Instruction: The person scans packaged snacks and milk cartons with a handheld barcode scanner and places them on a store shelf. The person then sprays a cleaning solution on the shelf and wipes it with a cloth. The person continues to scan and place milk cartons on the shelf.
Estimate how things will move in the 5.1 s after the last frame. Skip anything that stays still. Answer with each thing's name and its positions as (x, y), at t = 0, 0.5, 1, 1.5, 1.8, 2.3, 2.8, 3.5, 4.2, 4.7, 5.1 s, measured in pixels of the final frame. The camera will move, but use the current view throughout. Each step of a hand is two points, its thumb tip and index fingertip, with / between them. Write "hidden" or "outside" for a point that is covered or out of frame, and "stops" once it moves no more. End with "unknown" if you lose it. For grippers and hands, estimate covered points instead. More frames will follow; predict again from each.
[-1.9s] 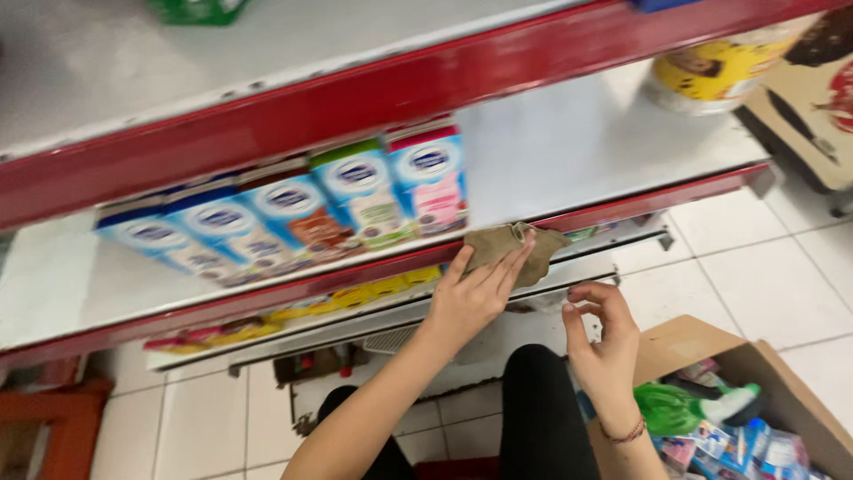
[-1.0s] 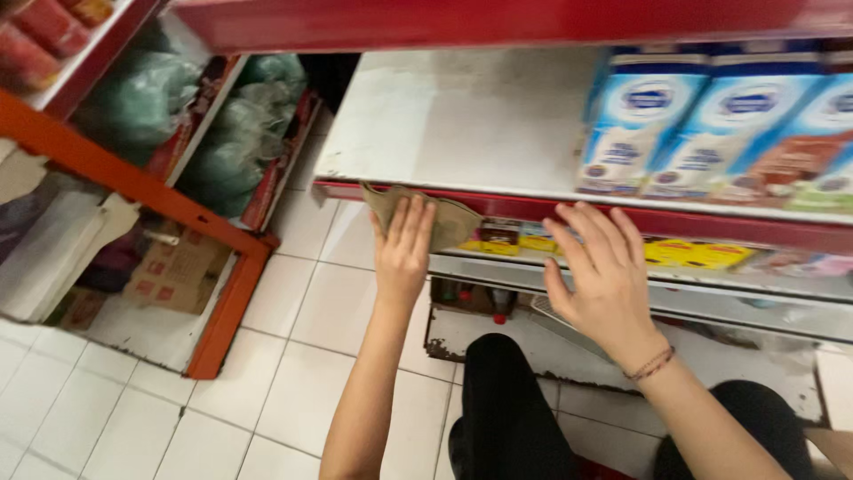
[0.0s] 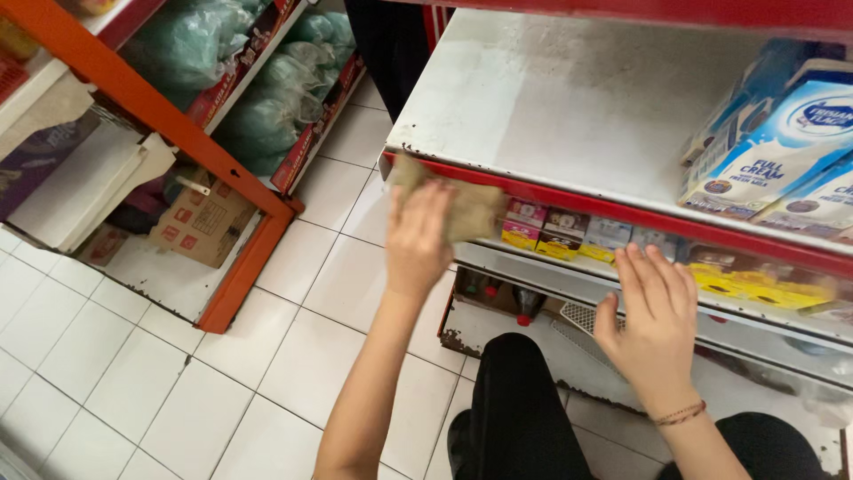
plain olive-brown cloth: (448, 204) (498, 220) (600, 246) outside outside outside outside outside outside outside outside
left hand: (441, 221)/(452, 190) (484, 230)/(495, 202) (597, 268)/(607, 227) outside outside outside outside outside outside outside outside
right hand: (616, 293)/(621, 253) (609, 293)/(616, 253) (673, 289)/(685, 249) outside outside outside outside outside outside outside outside

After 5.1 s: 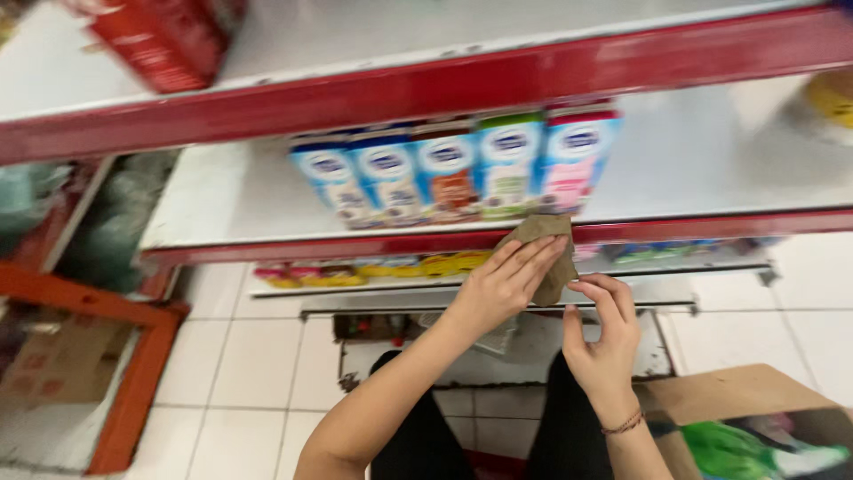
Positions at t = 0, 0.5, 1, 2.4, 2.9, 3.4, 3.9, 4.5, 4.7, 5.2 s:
plain olive-brown cloth: (538, 253) (284, 270) (128, 275) (43, 162) (298, 144) (516, 116) (746, 95) (852, 135) outside outside
left hand: (531, 274)/(554, 240) (282, 282)/(279, 251) (137, 282)/(100, 264) (126, 176)/(44, 133) (308, 175)/(320, 131) (494, 164)/(532, 112) (726, 148)/(784, 108) (802, 139)/outside outside outside
right hand: (573, 306)/(575, 286) (373, 315)/(362, 296) (280, 295)/(266, 280) (256, 167)/(251, 95) (346, 170)/(318, 81) (583, 175)/(628, 92) outside outside outside outside

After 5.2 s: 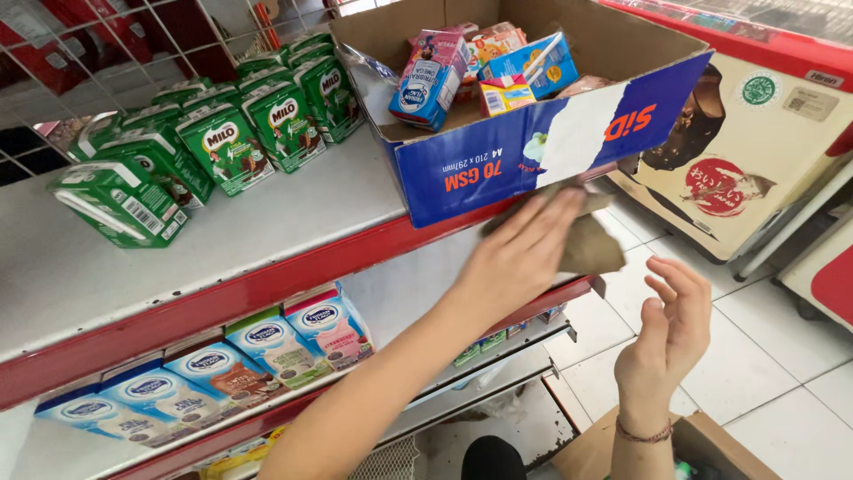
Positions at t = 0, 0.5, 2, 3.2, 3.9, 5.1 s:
plain olive-brown cloth: (566, 236) (476, 422) (547, 336) (374, 417) outside outside
left hand: (547, 248)/(563, 203) (460, 433)/(473, 399) (549, 360)/(559, 335) (360, 444)/(373, 422) outside outside/(348, 477)
right hand: (654, 298)/(655, 268) (592, 350)/(587, 326) (576, 408)/(570, 392) (387, 443)/(376, 427) outside (430, 477)/(401, 476)

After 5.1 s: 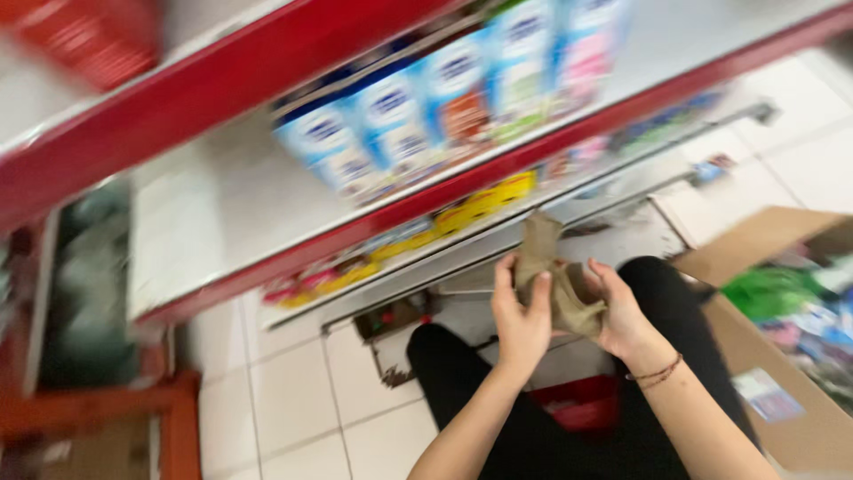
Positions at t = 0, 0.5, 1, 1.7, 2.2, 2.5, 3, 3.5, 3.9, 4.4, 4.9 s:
plain olive-brown cloth: (553, 277) outside outside outside stops
green checkered cloth: (850, 391) (850, 391) (850, 391) outside outside outside (713, 17) outside outside (697, 46) (509, 123)
left hand: (545, 275)/(527, 256) (840, 361)/(848, 330) (817, 345)/(822, 333) (828, 354)/(831, 342) outside outside (678, 86)/(715, 40) (780, 44)/outside (828, 28)/outside (655, 102)/(681, 69) (488, 164)/(509, 141)
right hand: (596, 262)/(554, 266) outside outside outside outside outside (820, 184)/(801, 173) outside/(829, 117) outside (767, 101)/(746, 95) (596, 140)/(588, 122)

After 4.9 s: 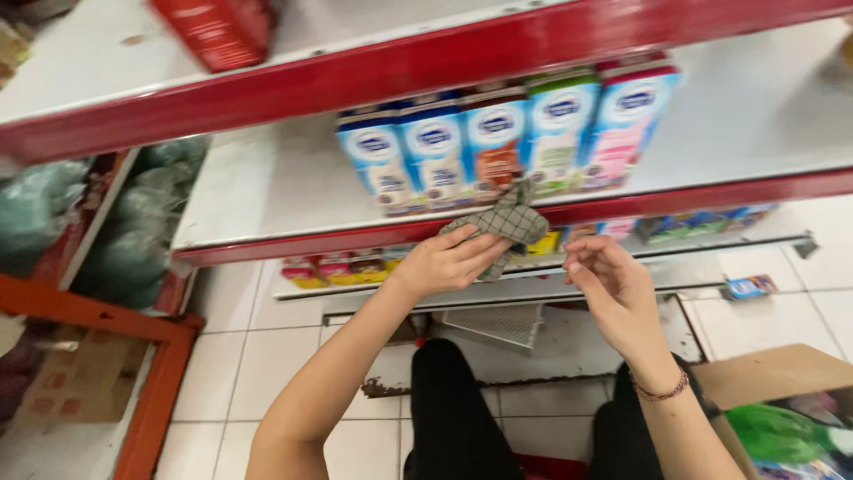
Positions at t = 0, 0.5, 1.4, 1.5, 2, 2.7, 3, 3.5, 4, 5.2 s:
green checkered cloth: (501, 227) (283, 248) (266, 273) (252, 274) (273, 279) (392, 263) (498, 247) (676, 232) outside outside
left hand: (478, 253)/(500, 240) (304, 267)/(306, 255) (305, 288)/(278, 258) (279, 295)/(256, 266) (304, 282)/(278, 259) (413, 279)/(395, 243) (502, 260)/(501, 228) (658, 248)/(669, 217) (820, 231)/(850, 200) (778, 43)/outside
right hand: (571, 268)/(570, 250) (388, 279)/(383, 250) (398, 299)/(387, 261) (399, 300)/(388, 261) (401, 299)/(391, 265) (438, 281)/(433, 247) (556, 260)/(562, 232) (718, 279)/(738, 255) (831, 305)/outside (765, 174)/(806, 132)

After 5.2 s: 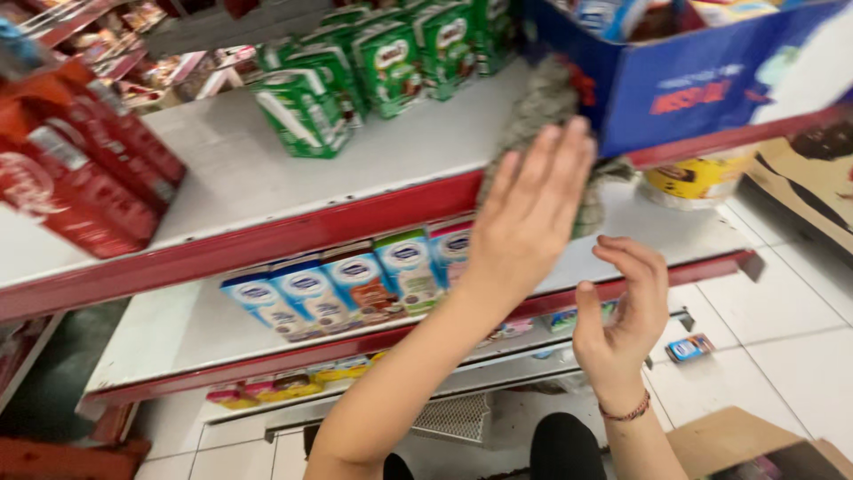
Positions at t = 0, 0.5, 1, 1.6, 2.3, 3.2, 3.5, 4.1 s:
green checkered cloth: (553, 149) (408, 175) (245, 220) (5, 321) (128, 292) (14, 333) (113, 302) (359, 227)
left hand: (560, 196)/(580, 139) (414, 219)/(428, 170) (258, 264)/(270, 235) (75, 334)/(12, 307) (141, 299)/(118, 269) (54, 342)/outside (144, 319)/(96, 289) (373, 253)/(359, 213)
right hand: (588, 283)/(599, 254) (460, 247)/(463, 223) (284, 259)/(268, 228) (191, 270)/(168, 247) (254, 274)/(244, 280) (247, 286)/(237, 286) (213, 290)/(196, 276) (406, 252)/(401, 238)

